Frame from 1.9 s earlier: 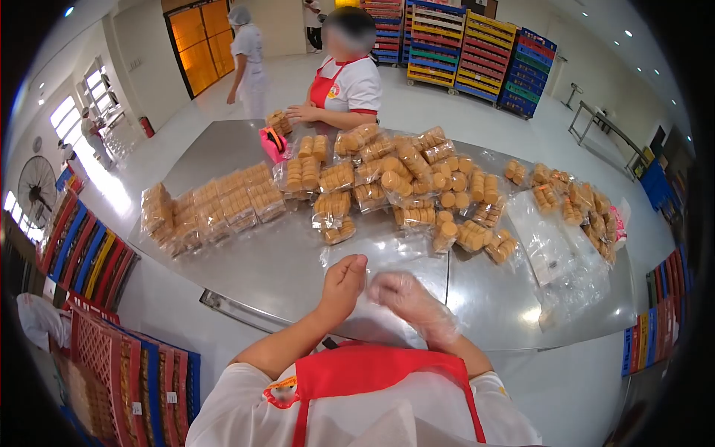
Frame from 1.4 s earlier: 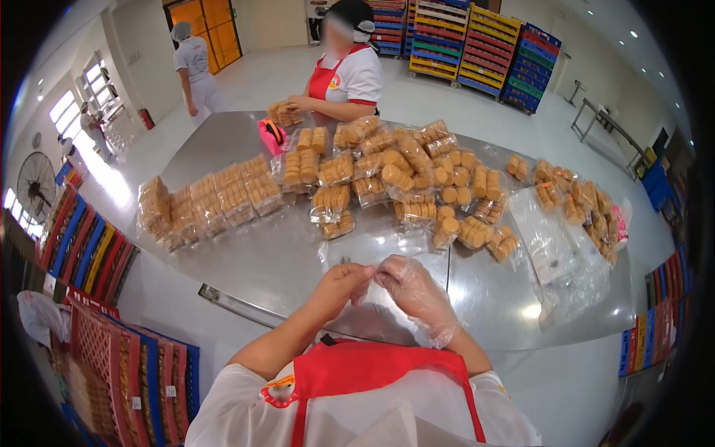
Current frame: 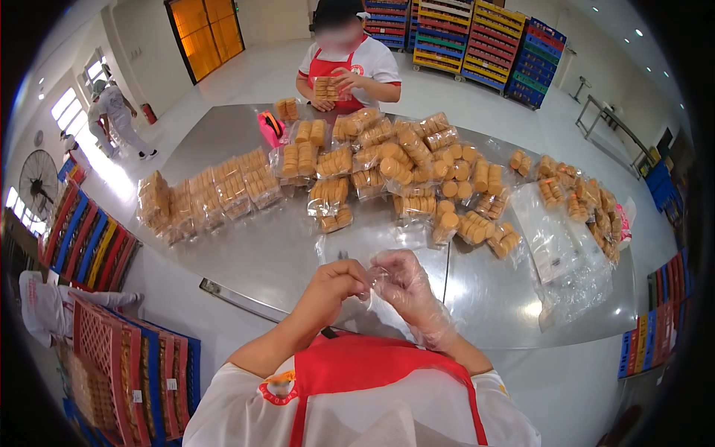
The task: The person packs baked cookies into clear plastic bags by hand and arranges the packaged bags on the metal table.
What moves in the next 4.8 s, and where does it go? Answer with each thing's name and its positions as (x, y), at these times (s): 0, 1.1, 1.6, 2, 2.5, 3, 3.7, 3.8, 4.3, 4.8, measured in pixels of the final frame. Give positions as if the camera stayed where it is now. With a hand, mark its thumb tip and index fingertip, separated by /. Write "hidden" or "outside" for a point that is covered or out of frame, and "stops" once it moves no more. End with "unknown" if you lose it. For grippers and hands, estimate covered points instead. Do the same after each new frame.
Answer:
long clear plastic bag: (371, 299) (428, 258) (378, 255) (372, 285) (391, 301) (373, 290) (341, 272) (351, 270) (390, 263) (400, 254)
small clear pack of cookies: (446, 223) (446, 223) (446, 223) (446, 223) (446, 223) (446, 223) (446, 223) (446, 223) (446, 213) (427, 252)
left hand: (356, 281)/(359, 289) (375, 278)/(404, 238) (430, 310)/(447, 291) (310, 232)/(308, 226) (346, 270)/(358, 260) (332, 255)/(330, 244) (276, 248)/(275, 241) (285, 246)/(284, 241) (359, 215)/(360, 211) (394, 268)/(391, 247)
right hand: (373, 289)/(379, 263) (407, 281)/(388, 262) (368, 268)/(354, 250) (368, 321)/(362, 261) (372, 338)/(362, 283) (348, 314)/(358, 262) (389, 289)/(388, 284) (421, 274)/(421, 269) (440, 221)/(453, 201) (441, 260)/(450, 235)

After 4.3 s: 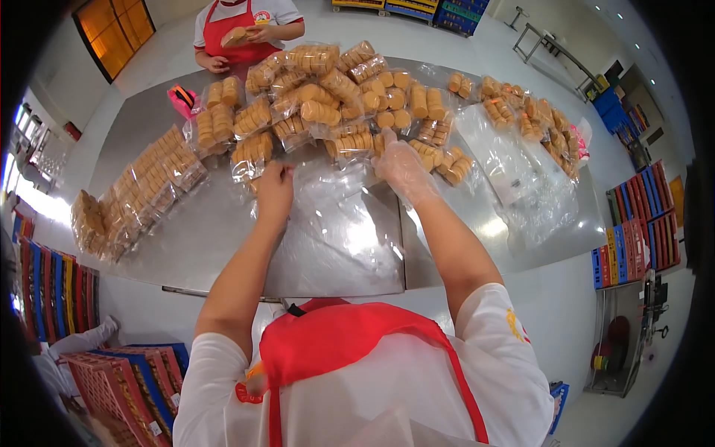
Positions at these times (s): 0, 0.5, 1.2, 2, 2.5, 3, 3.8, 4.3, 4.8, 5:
long clear plastic bag: (335, 212) (343, 202) (343, 202) (343, 202) (343, 202) (343, 202) (348, 197) (337, 183) (327, 157) (328, 170)
small clear pack of cookies: (385, 148) (370, 197) (331, 284) (339, 304) (339, 304) (322, 291) (443, 282) (452, 235) (402, 231) (379, 204)
left hand: (288, 169)/(288, 165) (336, 223)/(329, 198) (312, 257)/(313, 257) (319, 302)/(329, 286) (325, 287)/(333, 283) (331, 259)/(336, 261) (398, 241)/(398, 234) (371, 227)/(385, 202) (370, 234)/(390, 190) (382, 248)/(400, 214)
right hand: (380, 156)/(391, 133) (389, 204)/(395, 171) (341, 249)/(340, 255) (354, 280)/(339, 282) (354, 292)/(345, 274) (320, 311)/(327, 246) (451, 283)/(446, 264) (449, 250)/(463, 205) (379, 239)/(387, 195) (392, 214)/(379, 197)

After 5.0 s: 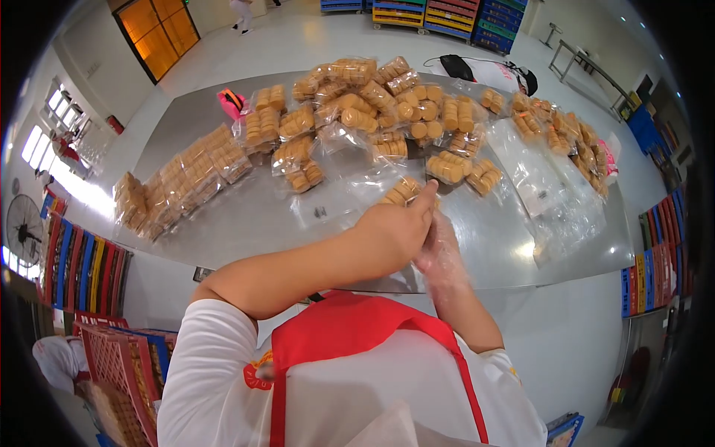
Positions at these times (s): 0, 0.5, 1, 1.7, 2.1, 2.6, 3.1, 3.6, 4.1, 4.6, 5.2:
long clear plastic bag: (363, 168) (405, 191) (389, 191) (374, 214) (367, 227) (364, 226) (372, 223) (382, 216) stops
small clear pack of cookies: (404, 194) (393, 156) (374, 165) (352, 187) (351, 207) (345, 203) (358, 186) stops
small clear pack of cookies: (448, 167) (448, 167) (448, 167) (448, 167) (448, 167) (448, 167) (448, 167) (448, 167) (449, 171) (379, 226) (362, 260)
left hand: (406, 237)/(424, 207) (440, 302)/(468, 280) (325, 124)/(343, 117) (352, 221)/(376, 220) (372, 255)/(376, 258) (371, 253)/(376, 256) (377, 257)/(381, 257) (330, 228)/(330, 227) (331, 232)/(332, 230) (380, 224)/(372, 193) (346, 224)/(342, 227)
right hand: (417, 206)/(407, 193) (403, 161)/(400, 141) (362, 184)/(386, 126) (353, 198)/(341, 174) (346, 209)/(334, 194) (351, 209)/(339, 193) (351, 217)/(355, 213) (451, 240)/(451, 235) (452, 159)/(465, 162) (398, 209)/(399, 187) (374, 225)/(370, 228)

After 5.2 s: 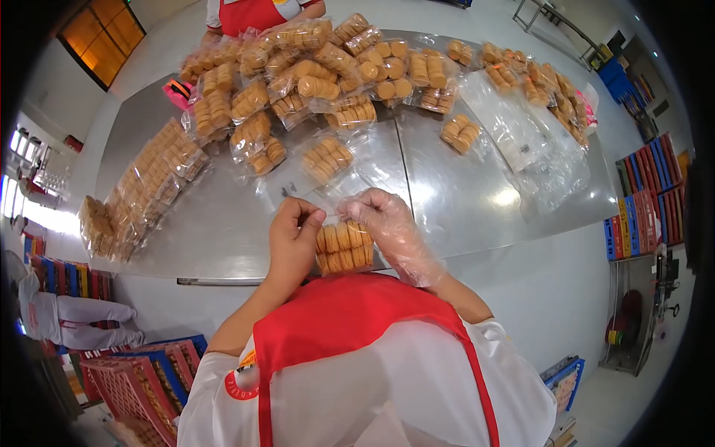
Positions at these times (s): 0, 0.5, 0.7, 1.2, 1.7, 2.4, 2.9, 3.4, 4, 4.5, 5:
small clear pack of cookies: (343, 245) (346, 258) (347, 261) (348, 265) (348, 272) (361, 250) (464, 222) (449, 178) (450, 159) stops
small clear pack of cookies: (250, 132) (250, 132) (250, 132) (250, 132) (250, 132) (250, 132) (250, 132) (250, 132) (250, 132) (250, 132) (238, 157)
left hand: (319, 211)/(315, 214) (326, 230)/(332, 224) (326, 234)/(332, 230) (332, 240)/(330, 236) (326, 277)/(334, 262) (364, 216)/(366, 211) (408, 233)/(406, 226) (404, 255)/(414, 243) (258, 277)/(261, 271) (247, 172)/(242, 155) (207, 150)/(205, 139)
right hand: (351, 207)/(347, 211) (350, 223)/(347, 225) (352, 226)/(348, 229) (349, 235)/(344, 238) (356, 254)/(340, 253) (350, 266)/(367, 196) (490, 233)/(474, 198) (467, 178)/(467, 167) (406, 160)/(409, 138) (459, 202)/(458, 198) (458, 204)/(458, 200)

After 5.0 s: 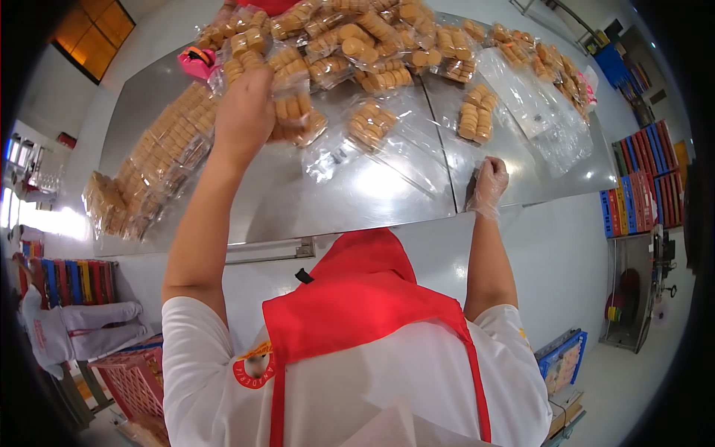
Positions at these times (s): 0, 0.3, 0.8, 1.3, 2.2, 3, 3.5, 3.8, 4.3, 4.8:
long clear plastic bag: (400, 154) (400, 154) (400, 154) (400, 154) (400, 154) (400, 154) (400, 154) (368, 150) (396, 126) (421, 135)
small clear pack of cookies: (371, 124) (371, 124) (371, 124) (371, 124) (371, 124) (371, 124) (371, 124) (371, 124) (358, 115) (363, 126)
small clear pack of cookies: (290, 106) (312, 165) (342, 202) (342, 234) (349, 242) (356, 194) (458, 182) (471, 198) (478, 170) (454, 185)
left hand: (268, 91)/(269, 79) (276, 121)/(275, 119) (321, 146)/(316, 143) (327, 203)/(326, 204) (318, 229)/(333, 221) (342, 194)/(351, 195) (401, 212)/(404, 193) (394, 208)/(408, 198) (390, 164)/(407, 149) (421, 161)/(459, 139)
right hand: (487, 162)/(485, 158) (481, 154)/(480, 152) (349, 155)/(342, 163) (336, 197)/(331, 199) (355, 211)/(346, 215) (429, 188)/(371, 152) (480, 182)/(461, 151) (488, 203)/(477, 178) (495, 186)/(493, 145) (437, 199)/(467, 162)

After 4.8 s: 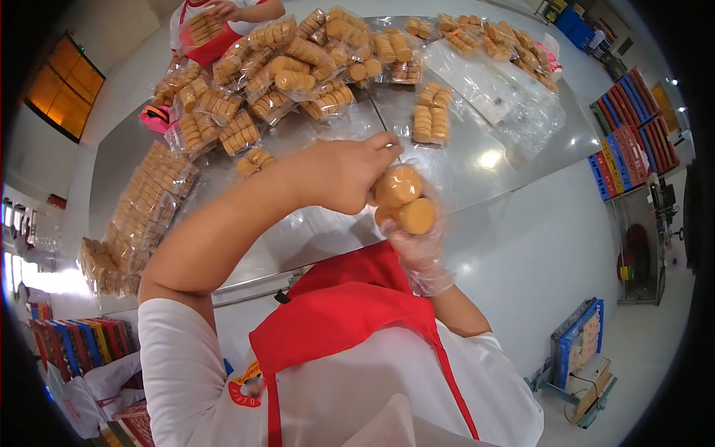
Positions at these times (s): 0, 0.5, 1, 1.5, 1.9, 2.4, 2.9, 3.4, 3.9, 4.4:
long clear plastic bag: (357, 156) (335, 187) (336, 194) (349, 179) (385, 172) (364, 160) (349, 153) stops
small clear pack of cookies: (310, 156) (317, 166) (317, 169) (329, 140) (377, 129) (368, 114) (368, 133) stops
small clear pack of cookies: (403, 199) (359, 191) (328, 183) (342, 157) (381, 141) (370, 125) stops
small clear pack of cookies: (220, 106) (220, 106) (220, 106) (220, 106) (220, 106) (220, 106) (220, 106) (220, 106) (213, 108) (278, 229)
left hand: (354, 187)/(393, 153) (382, 238)/(398, 202) (398, 265)/(403, 209) (408, 268)/(410, 252) (398, 244)/(408, 228) (386, 226)/(378, 214) (231, 211)/(220, 196) (238, 208)/(239, 199) (223, 209)/(223, 203) (244, 207)/(253, 196)
right hand: (381, 220)/(409, 174) (371, 197)/(365, 185) (336, 179)/(327, 176) (360, 162)/(352, 160) (379, 180)/(380, 179) (357, 143)/(357, 146) (408, 231)/(410, 236) (280, 196)/(277, 186) (217, 117)/(221, 115) (268, 181)/(269, 182)

